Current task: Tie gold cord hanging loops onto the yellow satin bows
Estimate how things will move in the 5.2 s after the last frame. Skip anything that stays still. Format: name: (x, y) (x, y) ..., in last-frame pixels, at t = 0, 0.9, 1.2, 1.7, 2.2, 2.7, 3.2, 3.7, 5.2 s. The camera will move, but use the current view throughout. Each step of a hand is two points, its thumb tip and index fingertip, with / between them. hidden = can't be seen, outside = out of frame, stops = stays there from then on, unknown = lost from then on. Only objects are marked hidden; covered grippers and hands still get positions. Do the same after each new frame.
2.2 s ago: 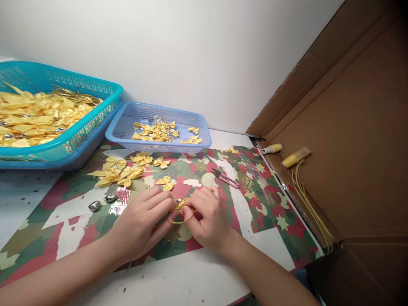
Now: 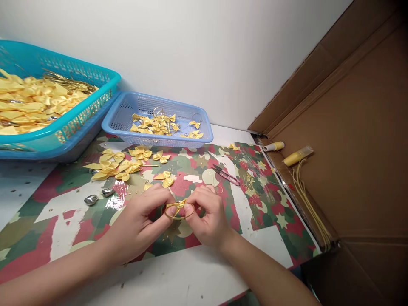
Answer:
pink thread snips: (226, 175) (226, 175) (226, 175) (226, 175) (226, 175) (225, 173) (186, 203) (190, 199) (191, 199)
yellow satin bow with gold loop: (179, 207) (176, 196) (177, 196) (177, 197) (174, 193) (172, 194) (168, 191) (168, 192) (171, 193)
left hand: (174, 204)/(165, 223) (176, 196)/(180, 198) (180, 196)/(183, 193) (179, 198)/(186, 193) (174, 195)/(183, 192) (172, 197)/(182, 195) (168, 194)/(180, 189) (168, 195)/(181, 186) (170, 197)/(181, 188)
right hand: (187, 205)/(192, 218) (182, 208)/(187, 209) (186, 202)/(188, 209) (186, 204)/(191, 205) (199, 199)/(198, 203) (224, 175)/(226, 176) (187, 208)/(187, 208) (190, 205)/(190, 205) (190, 201)/(190, 204)

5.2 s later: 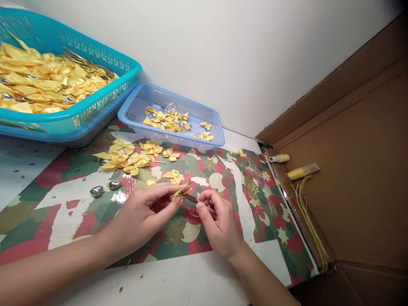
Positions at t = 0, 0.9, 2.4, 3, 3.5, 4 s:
pink thread snips: (199, 202) (215, 217) (212, 216) (211, 193) (214, 192) (199, 203)
yellow satin bow with gold loop: (180, 194) (185, 202) (186, 210) (186, 210) (190, 207) (187, 202)
left hand: (180, 198)/(190, 189) (182, 205)/(187, 196) (182, 203)/(179, 214) (183, 208)/(185, 212) (182, 212)/(189, 218) (178, 209)/(184, 210)
right hand: (198, 205)/(198, 208) (196, 210)/(199, 213) (193, 214)/(192, 205) (196, 202)/(192, 202) (214, 200)/(200, 196) (199, 208)/(197, 211)

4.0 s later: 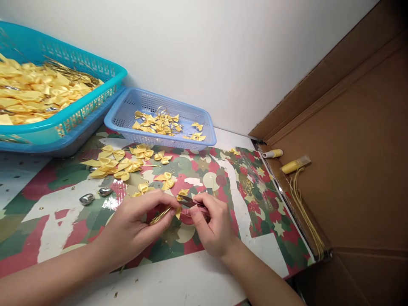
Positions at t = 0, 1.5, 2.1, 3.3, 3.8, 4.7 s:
pink thread snips: (192, 203) (192, 206) (191, 206) (190, 206) (200, 198) (204, 195)
left hand: (171, 210)/(177, 212) (172, 201)/(166, 202) (173, 200)/(166, 203) (174, 200)/(167, 201) (173, 199)/(166, 201) (172, 207)/(170, 214)
right hand: (192, 208)/(190, 212) (189, 209)/(191, 205) (190, 209)/(191, 202) (191, 208)/(189, 206) (198, 203)/(201, 205) (192, 197)/(198, 211)

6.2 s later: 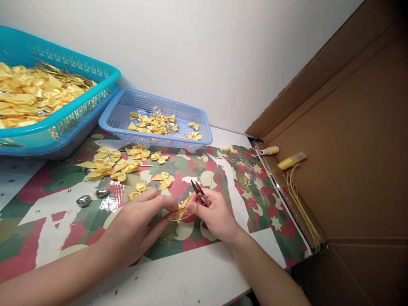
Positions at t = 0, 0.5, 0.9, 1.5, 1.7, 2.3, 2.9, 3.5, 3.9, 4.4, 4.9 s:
pink thread snips: (200, 194) (194, 209) (203, 200) (202, 196) (204, 193) (201, 197) (220, 176) (220, 176) (223, 182) stops
right hand: (179, 206)/(191, 207) (186, 217)/(188, 219) (189, 207)/(196, 213) (189, 203)/(194, 212) (194, 202)/(194, 209) (185, 199)/(191, 206) (213, 177)/(214, 177) (219, 175)/(215, 172) (172, 219)/(175, 213) (158, 197)/(170, 203) (161, 197)/(162, 191)

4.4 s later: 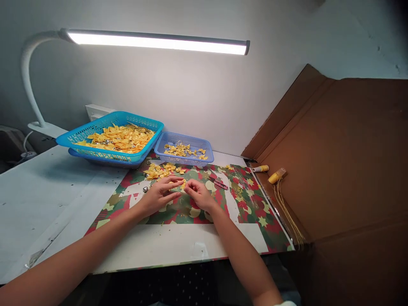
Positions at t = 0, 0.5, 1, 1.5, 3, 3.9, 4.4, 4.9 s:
left hand: (181, 192)/(185, 184) (182, 188)/(180, 196) (187, 197)/(181, 204) (174, 179)/(177, 183) (182, 193)/(178, 198) (180, 196)/(173, 201) (179, 193)/(173, 199) (181, 187)/(177, 194)
right hand: (183, 185)/(187, 192) (184, 186)/(184, 185) (183, 189)/(185, 192) (179, 194)/(181, 199) (183, 193)/(187, 197) (182, 192)/(185, 195) (182, 193)/(179, 195) (188, 188)/(187, 192)

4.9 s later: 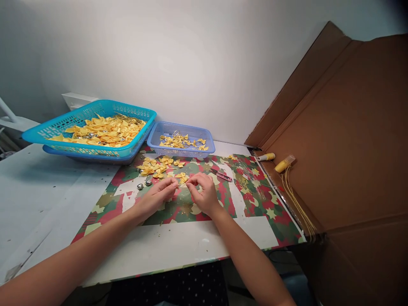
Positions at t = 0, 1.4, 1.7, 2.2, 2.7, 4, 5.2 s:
thin gold cord piece: (182, 184) (186, 177) (176, 185) (178, 186) (181, 183) (178, 180) (183, 197)
left hand: (179, 183)/(175, 190) (176, 182)/(175, 182) (178, 182)/(177, 182) (176, 183)/(173, 182) (176, 183)/(173, 182) (168, 182)/(166, 182) (181, 194)/(169, 206)
right hand: (187, 183)/(187, 188) (201, 176)/(195, 179) (175, 189)/(175, 194) (182, 188)/(182, 194) (185, 186)/(187, 194) (192, 184)/(193, 191) (188, 194)/(186, 198)

